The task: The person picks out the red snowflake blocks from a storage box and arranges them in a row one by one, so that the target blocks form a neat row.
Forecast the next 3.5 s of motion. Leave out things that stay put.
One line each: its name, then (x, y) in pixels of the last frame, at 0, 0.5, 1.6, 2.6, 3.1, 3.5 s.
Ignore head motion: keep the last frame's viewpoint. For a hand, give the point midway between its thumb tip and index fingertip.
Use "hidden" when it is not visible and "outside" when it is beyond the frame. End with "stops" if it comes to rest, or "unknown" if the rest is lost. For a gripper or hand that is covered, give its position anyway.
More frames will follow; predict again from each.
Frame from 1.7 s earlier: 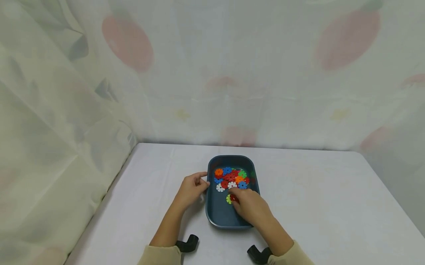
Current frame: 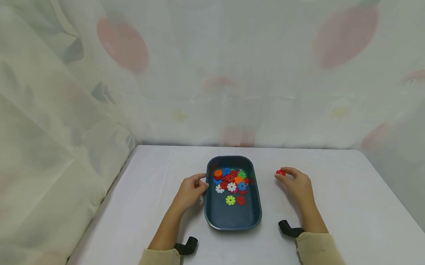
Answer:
right hand: (275, 172) (280, 175) (279, 178) (279, 176) (269, 170) (232, 194)

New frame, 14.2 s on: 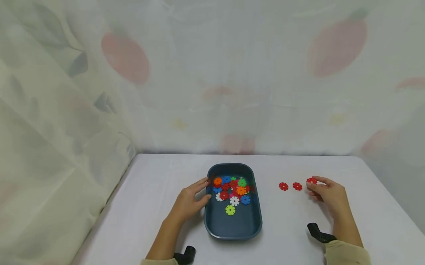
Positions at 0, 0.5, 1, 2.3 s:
right hand: (307, 181) (307, 185) (310, 187) (291, 172)

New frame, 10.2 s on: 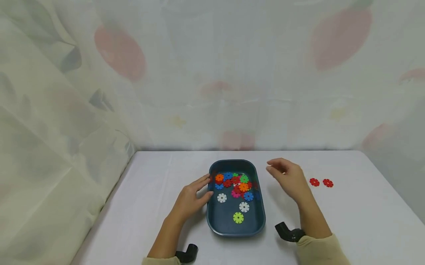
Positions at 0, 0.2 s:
right hand: (264, 166) (237, 181)

